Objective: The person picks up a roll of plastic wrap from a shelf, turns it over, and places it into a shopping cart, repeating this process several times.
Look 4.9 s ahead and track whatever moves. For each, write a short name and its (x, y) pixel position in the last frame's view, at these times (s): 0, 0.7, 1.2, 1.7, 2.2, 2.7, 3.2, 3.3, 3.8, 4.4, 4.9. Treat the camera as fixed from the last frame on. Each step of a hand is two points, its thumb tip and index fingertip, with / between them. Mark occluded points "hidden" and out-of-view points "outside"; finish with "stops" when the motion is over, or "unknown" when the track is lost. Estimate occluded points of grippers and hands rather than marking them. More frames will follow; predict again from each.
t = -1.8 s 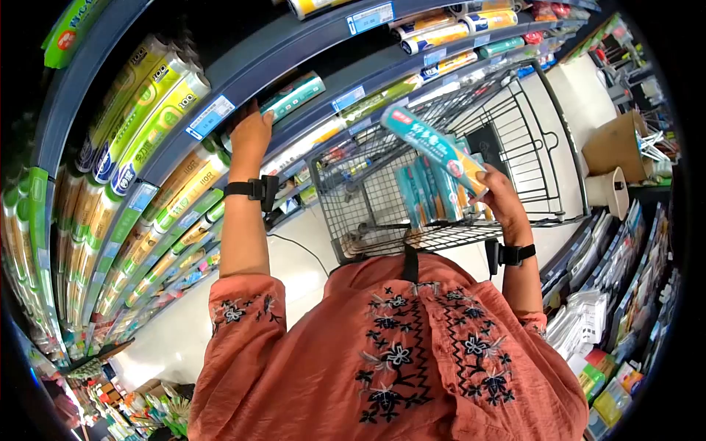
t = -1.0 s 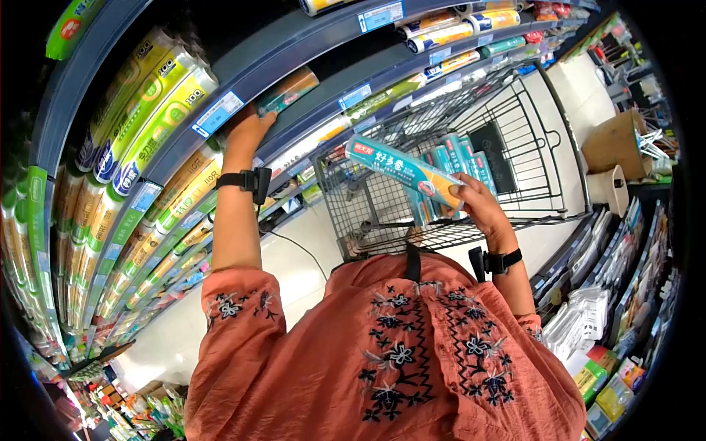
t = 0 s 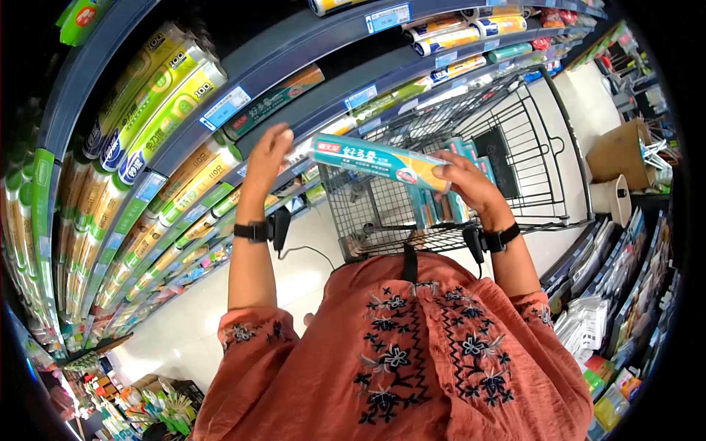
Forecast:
teal plastic wrap roll: (381, 161) (297, 128) (279, 113) stops
left hand: (285, 131)/(283, 126) (249, 165)/(248, 157) (249, 151)/(235, 147) (258, 157)/(235, 154) (261, 173)/(237, 165) (257, 167)/(231, 158) (306, 196)/(312, 203) (333, 204)/(336, 213) (385, 216)/(382, 231) (368, 247)/(368, 257) (364, 244)/(362, 253)
right hand: (437, 168)/(426, 158) (345, 92)/(354, 91) (316, 80)/(333, 65) (317, 91)/(329, 79) (321, 87)/(333, 74) (380, 133)/(379, 127) (458, 211)/(456, 210) (460, 215)/(459, 213) (461, 183)/(464, 179) (444, 192)/(452, 187) (447, 193)/(454, 186)

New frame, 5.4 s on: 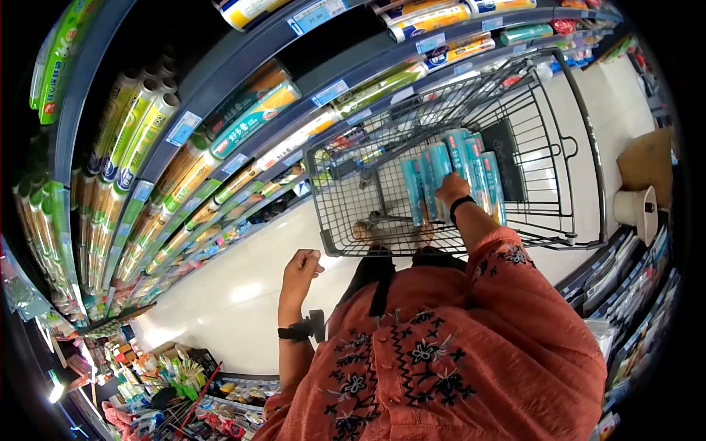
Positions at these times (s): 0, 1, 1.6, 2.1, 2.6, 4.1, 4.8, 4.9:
teal plastic wrap roll: (443, 176) (378, 195) (358, 172) (342, 168) (259, 125) (258, 116) stops
left hand: (317, 253)/(319, 257) (324, 157)/(325, 143) (280, 178)/(298, 170) (260, 188)/(283, 179) (197, 167)/(212, 153) (217, 157)/(229, 146) (408, 182)/(409, 188) (415, 183)/(415, 188)
right hand: (436, 191)/(449, 184) (392, 202)/(387, 187) (432, 157)/(421, 158) (413, 144)/(403, 147) (301, 84)/(303, 94) (395, 124)/(382, 128) (510, 186)/(500, 185) (512, 190)/(501, 188)

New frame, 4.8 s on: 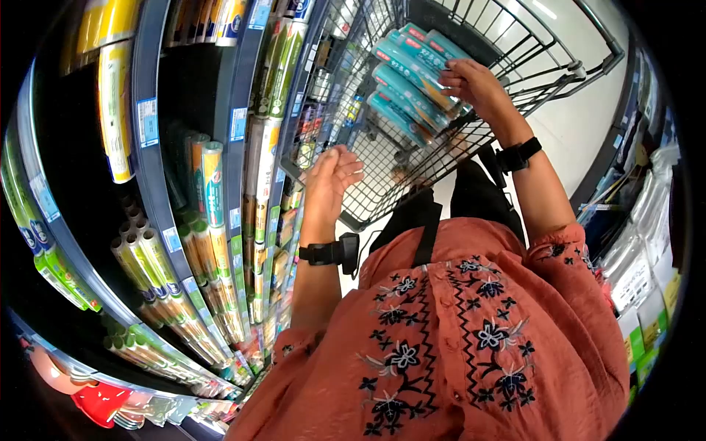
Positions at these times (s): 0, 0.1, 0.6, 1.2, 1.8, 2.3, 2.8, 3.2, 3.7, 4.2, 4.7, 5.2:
teal plastic wrap roll: hidden hidden hidden hidden hidden (410, 74) (410, 74) (405, 70) (361, 60) (250, 221) (224, 248) (215, 249)
left hand: (333, 151)/(346, 149) (339, 146)/(351, 146) (180, 181)/(178, 181) (179, 188)/(174, 191) (173, 182)/(169, 185) (177, 172)/(172, 174) (254, 202)/(247, 192) (303, 210)/(298, 201) (279, 195)/(275, 183) (224, 211)/(234, 186) (214, 250)/(218, 234) (212, 263)/(214, 243)
right hand: (453, 60)/(446, 66) (460, 62)/(451, 67) (417, 80)/(414, 83) (348, 129)/(350, 131) (362, 148)/(362, 148) (384, 134)/(385, 130) (406, 69)/(416, 59) (412, 83)/(418, 59) (369, 45)/(377, 48) (275, 209)/(279, 185) (254, 206)/(259, 184) (239, 192)/(248, 180)

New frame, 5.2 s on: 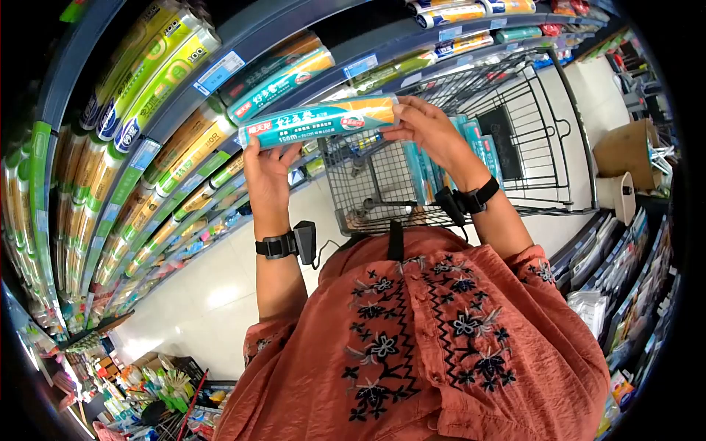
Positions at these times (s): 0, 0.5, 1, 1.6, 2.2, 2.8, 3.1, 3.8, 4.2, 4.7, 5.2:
teal plastic wrap roll: (319, 121) (302, 116) (275, 66) hidden hidden hidden hidden hidden hidden hidden hidden
teal plastic wrap roll: hidden hidden hidden hidden hidden hidden (477, 150) (477, 150) (472, 150) (480, 139) (438, 160)
left hand: (250, 138)/(267, 123) (238, 140)/(252, 133) (230, 99)/(231, 98) (228, 74)/(225, 70) (238, 70)/(233, 64) (243, 67)/(237, 57) (291, 73)/(279, 63) (435, 161)/(429, 156) (439, 171)/(432, 167) (425, 158)/(420, 154) (395, 106)/(394, 103)
right hand: (399, 106)/(387, 106) (379, 88)/(374, 90) (341, 34)/(341, 34) (315, 7)/(310, 7) (309, 11)/(305, 10) (311, 18)/(308, 13) (402, 50)/(393, 44) (475, 146)/(482, 140) (467, 159)/(480, 149) (479, 136)/(476, 136) (440, 148)/(425, 142)

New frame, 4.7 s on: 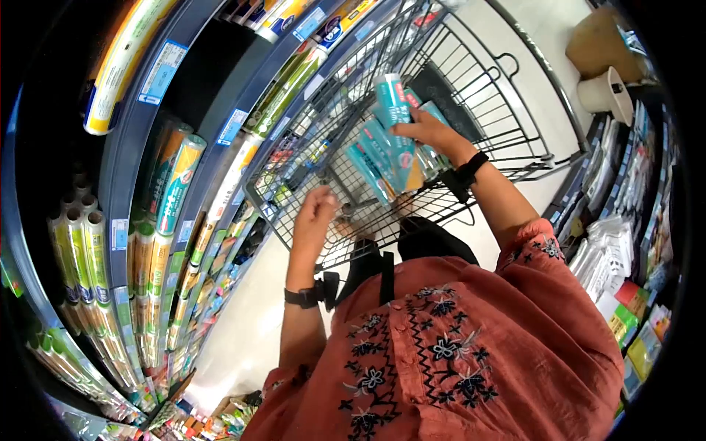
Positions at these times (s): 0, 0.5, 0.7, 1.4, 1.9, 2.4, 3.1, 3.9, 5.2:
teal plastic wrap roll: (398, 132) (311, 229) (282, 255) (195, 246) (162, 216) (156, 194) (161, 185) stops
teal plastic wrap roll: hidden hidden hidden hidden hidden hidden hidden (443, 144) (428, 117)
left hand: (330, 198)/(329, 190) (234, 207)/(249, 182) (213, 227)/(222, 203) (164, 282)/(170, 265) (146, 265)/(151, 251) (141, 242)/(145, 231) (149, 226)/(149, 226) (281, 224)/(282, 214) (348, 204)/(351, 205)
right hand: (394, 131)/(399, 123) (298, 228)/(307, 199) (277, 271)/(282, 240) (225, 208)/(233, 189) (171, 173)/(180, 166) (160, 153)/(167, 143) (171, 146)/(176, 135) (376, 148)/(379, 150) (420, 112)/(416, 101)

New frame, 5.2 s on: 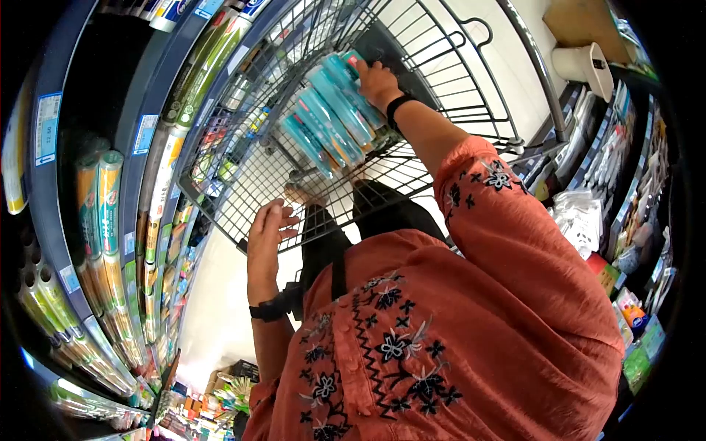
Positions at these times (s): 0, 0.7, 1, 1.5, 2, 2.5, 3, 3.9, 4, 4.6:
teal plastic wrap roll: (373, 86) (302, 129) (178, 292) (142, 368) (135, 378) (135, 378) (129, 345) (120, 344) (125, 344) (148, 352)
left hand: (276, 206)/(282, 201) (239, 213)/(245, 195) (158, 278)/(187, 246) (131, 339)/(128, 305) (129, 349)/(120, 324) (115, 336)/(114, 322) (118, 303)/(121, 279) (120, 295)/(126, 275) (119, 293)/(126, 273) (135, 293)/(141, 277)
right hand: (365, 78)/(361, 65) (348, 72)/(362, 37) (239, 161)/(247, 132) (155, 291)/(141, 251) (148, 313)/(129, 284) (171, 338)/(149, 302) (169, 322)/(161, 284) (147, 304)/(143, 271) (148, 307)/(146, 270) (166, 311)/(160, 278)

